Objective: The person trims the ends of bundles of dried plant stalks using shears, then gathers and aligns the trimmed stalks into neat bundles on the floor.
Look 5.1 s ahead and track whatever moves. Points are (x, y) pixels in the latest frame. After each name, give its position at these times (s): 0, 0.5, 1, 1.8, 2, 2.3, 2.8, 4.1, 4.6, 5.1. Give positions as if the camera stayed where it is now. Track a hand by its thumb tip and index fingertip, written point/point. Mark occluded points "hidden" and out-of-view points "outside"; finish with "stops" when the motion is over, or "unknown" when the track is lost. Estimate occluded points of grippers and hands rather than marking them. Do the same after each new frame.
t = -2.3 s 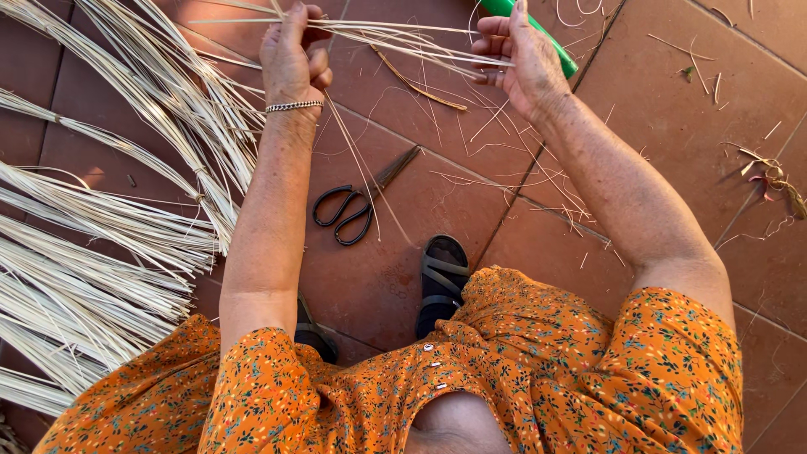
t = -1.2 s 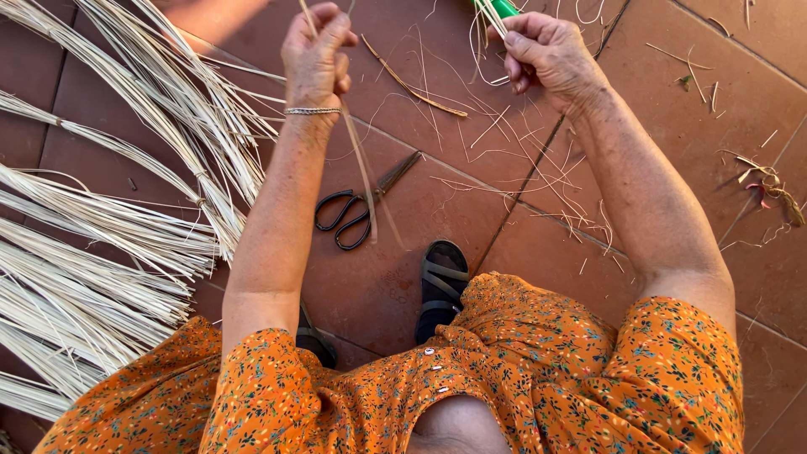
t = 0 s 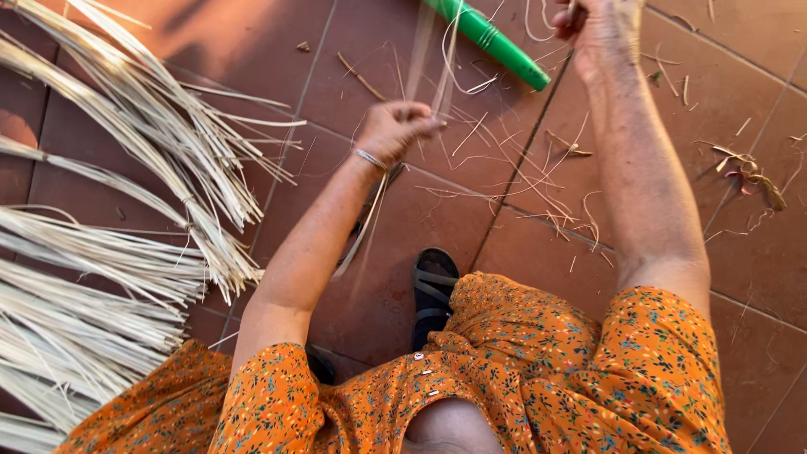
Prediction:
small bunch of thin dried stalks: (435, 50) (401, 5) (385, 33) (407, 72) (400, 65) (371, 58) (373, 58) (411, 78) (394, 76) (335, 88)
left hand: (429, 115)/(421, 106) (406, 34)/(411, 34) (400, 53)/(400, 56) (411, 110)/(415, 112) (404, 100)/(412, 99) (383, 90)/(394, 97) (387, 104)/(395, 110) (391, 85)/(387, 86) (395, 65)/(385, 58) (343, 80)/(341, 82)
right hand: outside (449, 68)/(446, 69) (420, 106)/(424, 105) (433, 49)/(427, 49) (421, 76)/(423, 77) (421, 121)/(429, 117) (528, 103)/(525, 84) (411, 103)/(415, 95) (389, 100)/(397, 104) (437, 76)/(441, 81)

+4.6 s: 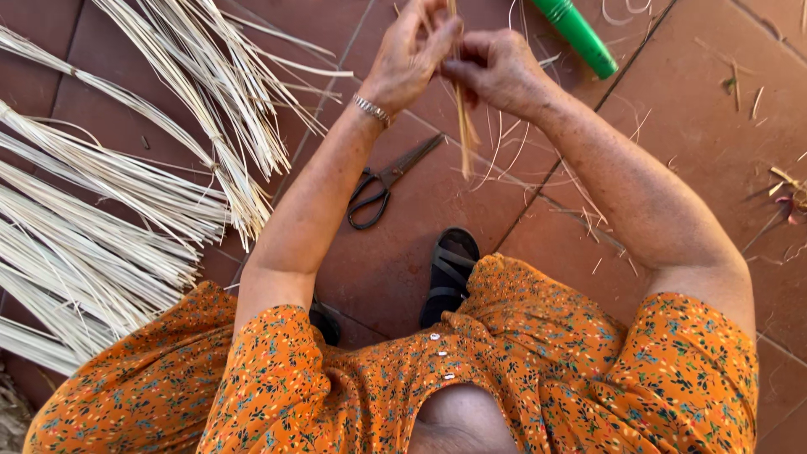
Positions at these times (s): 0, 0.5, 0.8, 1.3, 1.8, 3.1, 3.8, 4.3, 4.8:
black-handled metal shears: (388, 179) (388, 179) (388, 179) (388, 179) (428, 156) (515, 112) (567, 76) (569, 73) (574, 85)
small bunch of thin dried stalks: (454, 38) (384, 41) (380, 50) (289, 42) (405, 99) (380, 51) (416, 28) (412, 76) (410, 61)
left hand: (458, 25)/(447, 16) (394, 34)/(392, 35) (379, 48)/(380, 40) outside/(294, 12) (397, 152)/(405, 139) (387, 73)/(398, 71) (363, 100)/(373, 98) (343, 124)/(345, 121) (350, 121)/(354, 117)
right hand: (444, 63)/(451, 69) (497, 45)/(499, 51) (448, 128)/(445, 121) (385, 167)/(387, 159) (455, 153)/(446, 145) (498, 137)/(511, 108) (565, 103)/(566, 62) (566, 91)/(561, 56) (559, 111)/(567, 74)

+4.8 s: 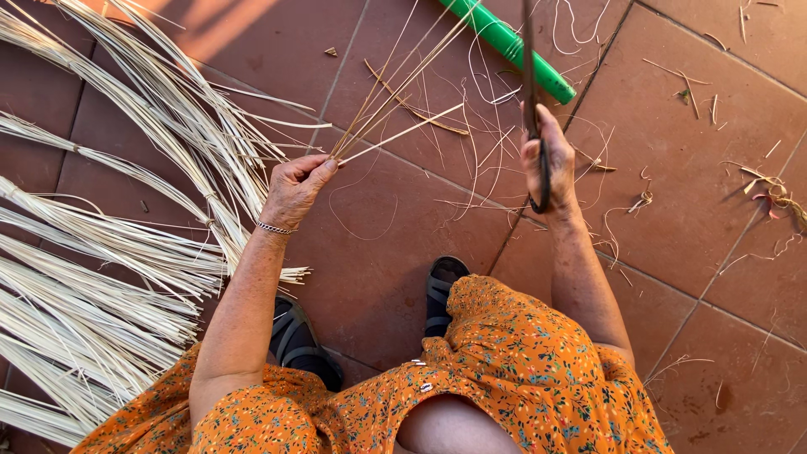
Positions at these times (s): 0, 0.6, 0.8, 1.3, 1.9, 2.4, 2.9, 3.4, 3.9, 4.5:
black-handled metal shears: (532, 113) (505, 126) (529, 123) (456, 154) (501, 139) (554, 106) (542, 100) outside outside outside
small bunch of thin dried stalks: (385, 107) (393, 117) (388, 116) (393, 110) (400, 104) (393, 118) (314, 100) (254, 44) (133, 203) outside
left hand: (334, 166)/(338, 162) (341, 174)/(346, 174) (345, 169)/(350, 171) (363, 159)/(367, 151) (365, 156)/(372, 152) (339, 160)/(337, 152) (306, 115)/(322, 117) (258, 66)/(272, 73) (173, 203)/(182, 197) outside
right hand: (525, 137)/(529, 103) (489, 154)/(513, 112) (510, 147)/(527, 113) (450, 198)/(478, 133) (488, 167)/(510, 125) (550, 118)/(561, 81) (557, 105)/(534, 100) outside/(434, 17) outside/(249, 25) outside

